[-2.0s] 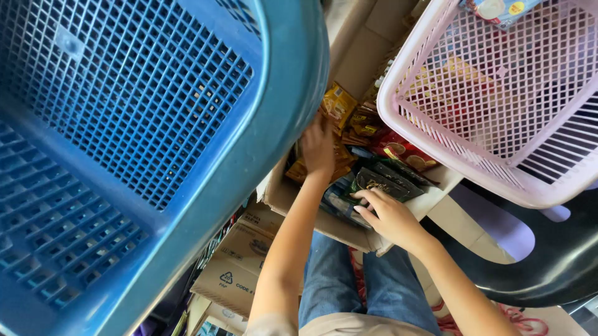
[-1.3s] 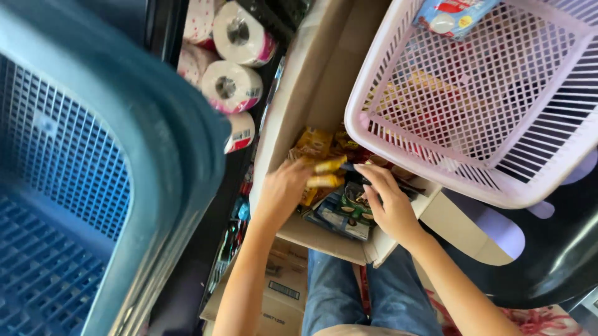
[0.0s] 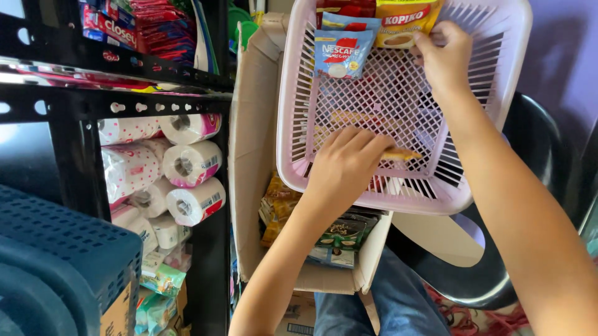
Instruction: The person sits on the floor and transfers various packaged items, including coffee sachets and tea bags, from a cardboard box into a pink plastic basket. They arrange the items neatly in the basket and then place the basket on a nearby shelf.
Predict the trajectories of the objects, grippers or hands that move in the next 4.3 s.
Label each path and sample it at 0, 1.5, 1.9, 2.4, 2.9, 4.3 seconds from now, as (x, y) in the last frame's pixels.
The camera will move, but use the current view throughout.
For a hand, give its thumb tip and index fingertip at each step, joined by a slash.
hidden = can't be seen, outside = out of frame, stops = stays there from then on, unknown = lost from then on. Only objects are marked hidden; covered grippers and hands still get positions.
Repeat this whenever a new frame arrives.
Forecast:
stack of yellow Kopiko sachets: (406, 21) (399, 55) (399, 55) (399, 55) hidden (390, 59)
yellow Kopiko sachet: hidden hidden (265, 218) (268, 218) (267, 204) (368, 148)
left hand: (383, 152)/(388, 144) (245, 186)/(247, 176) (259, 245)/(257, 235) (270, 249)/(265, 232) (271, 228)/(269, 214) (344, 160)/(342, 153)
right hand: (417, 33)/(418, 34) (421, 64)/(438, 53) (327, 227)/(324, 223) (283, 215)/(279, 206) (281, 195)/(275, 183) (418, 45)/(412, 43)

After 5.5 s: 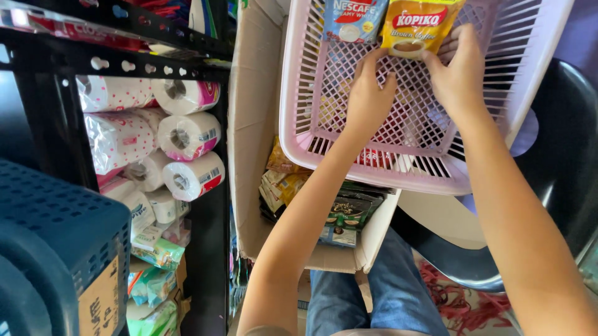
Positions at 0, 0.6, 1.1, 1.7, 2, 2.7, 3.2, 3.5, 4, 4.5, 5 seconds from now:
stack of yellow Kopiko sachets: (418, 21) (375, 65) stops
yellow Kopiko sachet: (418, 28) (400, 57) (400, 57) (400, 57) (400, 57) (400, 57) (400, 57) (400, 57) (400, 57) (400, 57) hidden
yellow Kopiko sachet: hidden (290, 191) (290, 191) (290, 191) (290, 191) (290, 191) (294, 187) (294, 186) (288, 200) (302, 239) (411, 53)
bunch of black Kopiko sachets: hidden hidden (260, 214) (275, 230) (312, 233) (317, 239) (306, 233) (301, 231) (294, 235) (286, 233) (286, 233)
left hand: (392, 75)/(382, 49) (252, 193)/(241, 182) (251, 238)/(252, 227) (250, 230)/(251, 217) (280, 233)/(279, 219) (292, 226)/(290, 215) (307, 200)/(287, 182) (307, 204)/(302, 192) (282, 216)/(279, 215) (270, 226)/(278, 225) (307, 181)/(309, 174)
right hand: (423, 55)/(444, 45) (353, 174)/(351, 168) (276, 226)/(277, 224) (302, 225)/(297, 216) (346, 229)/(341, 213) (344, 252)/(343, 240) (334, 232)/(335, 213) (325, 229)/(325, 213) (312, 229)/(308, 213) (315, 246)/(310, 232) (419, 68)/(423, 53)

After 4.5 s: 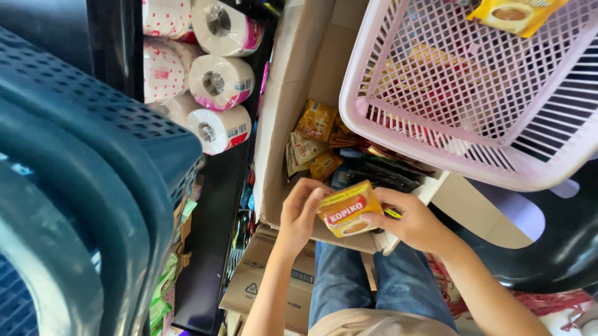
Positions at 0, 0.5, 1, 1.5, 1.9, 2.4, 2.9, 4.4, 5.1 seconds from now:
yellow Kopiko sachet: (350, 210) (533, 16) (508, 21) stops
small bunch of yellow Kopiko sachets: (325, 165) (325, 165) (325, 165) (325, 165) (317, 163) (316, 172) (325, 178) (403, 203) (377, 222)
left hand: (319, 191)/(326, 192) (384, 147)/(388, 140) (293, 160)/(294, 155) (310, 162)/(304, 147) (311, 132)/(310, 123) (310, 133)/(314, 120) (335, 192)/(315, 164) (293, 173)/(287, 164) (378, 248)/(353, 202)
right hand: (365, 219)/(359, 204) (538, 36)/(549, 18) (545, 62)/(565, 36) (332, 193)/(327, 179) (331, 173)/(327, 167) (338, 181)/(340, 177) (338, 187)/(348, 181) (421, 211)/(423, 209) (396, 231)/(397, 228)

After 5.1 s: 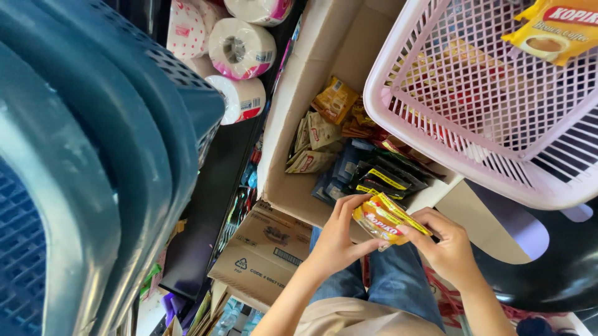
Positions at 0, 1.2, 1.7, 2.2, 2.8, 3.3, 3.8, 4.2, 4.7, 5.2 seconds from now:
stack of yellow Kopiko sachets: (551, 28) outside outside (543, 42) outside outside outside outside outside outside
yellow Kopiko sachet: (559, 31) (574, 28) (596, 35) (525, 77) outside outside (549, 69) (493, 30) (488, 41) (500, 27)
small bunch of yellow Kopiko sachets: (388, 218) (424, 163) (443, 156) (441, 159) outside outside stops
left hand: (384, 244)/(366, 195) (405, 168)/(387, 146) (419, 160)/(384, 114) (422, 164)/(391, 121) (529, 112)/(496, 90) outside outside outside (503, 72)/(421, 40) (502, 49)/(450, 12)
right hand: (403, 230)/(405, 227) (566, 32)/outside outside (530, 65)/(557, 30) outside outside (557, 62)/(570, 27) (493, 20)/outside outside outside

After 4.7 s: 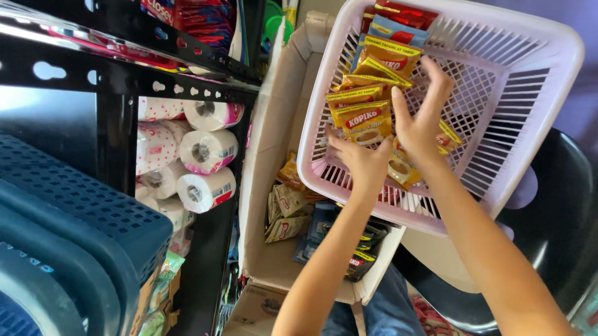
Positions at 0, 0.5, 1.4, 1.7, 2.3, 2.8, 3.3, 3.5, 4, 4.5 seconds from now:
pink plastic basket: (439, 114) (439, 114) (444, 113) (444, 149) (424, 204) stops
stack of yellow Kopiko sachets: (371, 93) (369, 89) (378, 94) (368, 134) (366, 173) (366, 173) (366, 173) (366, 173) (361, 171) (366, 168)
yellow Kopiko sachet: (364, 123) (365, 117) (363, 129) (367, 168) (353, 199) stops
blue Nescafe sachets: (394, 35) (394, 35) (394, 35) (394, 35) (394, 35) (390, 123) (382, 134) (374, 125) stops
left hand: (389, 138)/(326, 126) (385, 121)/(335, 108) (329, 146)/(315, 130) (339, 193)/(327, 183) (323, 208)/(304, 177) (362, 133)/(371, 116) (355, 143)/(363, 135) (359, 144)/(361, 133) (341, 177)/(343, 160) (348, 173)/(355, 160)
right hand: (395, 88)/(428, 60) (387, 83)/(380, 73) (387, 100)/(408, 85) (391, 123)/(391, 115) (425, 148)/(428, 138) (407, 139)/(409, 135) (400, 149)/(401, 133) (398, 161)/(406, 149) (387, 170)/(386, 160) (398, 175)/(400, 154)

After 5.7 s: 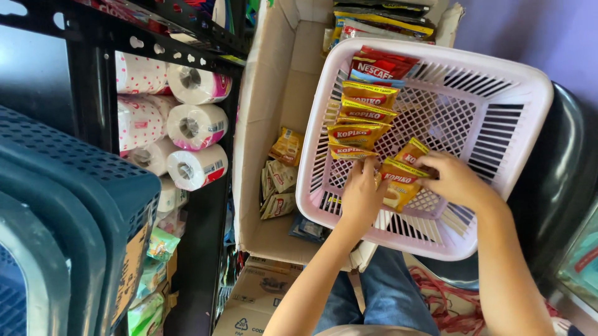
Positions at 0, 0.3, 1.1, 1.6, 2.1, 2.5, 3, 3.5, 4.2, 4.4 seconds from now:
pink plastic basket: (422, 147) (422, 147) (422, 147) (416, 139) (413, 142) (412, 136) (412, 136) (413, 115) (414, 96) (404, 96)
small bunch of yellow Kopiko sachets: (404, 175) (407, 163) (401, 172) (340, 171) (346, 171) (356, 149) (356, 152) (350, 135) (344, 106) (347, 104)
left hand: (388, 181)/(376, 164) (386, 186)/(380, 182) (326, 157)/(324, 150) (328, 153)/(298, 129) (317, 157)/(303, 141) (316, 152)/(303, 136) (317, 150)/(304, 134) (316, 129)/(301, 114) (314, 101)/(303, 84) (305, 111)/(300, 96)
right hand: (421, 185)/(417, 165) (427, 179)/(418, 160) (414, 170)/(416, 156) (344, 184)/(344, 166) (344, 195)/(328, 185) (350, 176)/(335, 165) (360, 175)/(376, 166) (343, 142)/(377, 115) (344, 116)/(378, 91) (350, 110)/(380, 91)

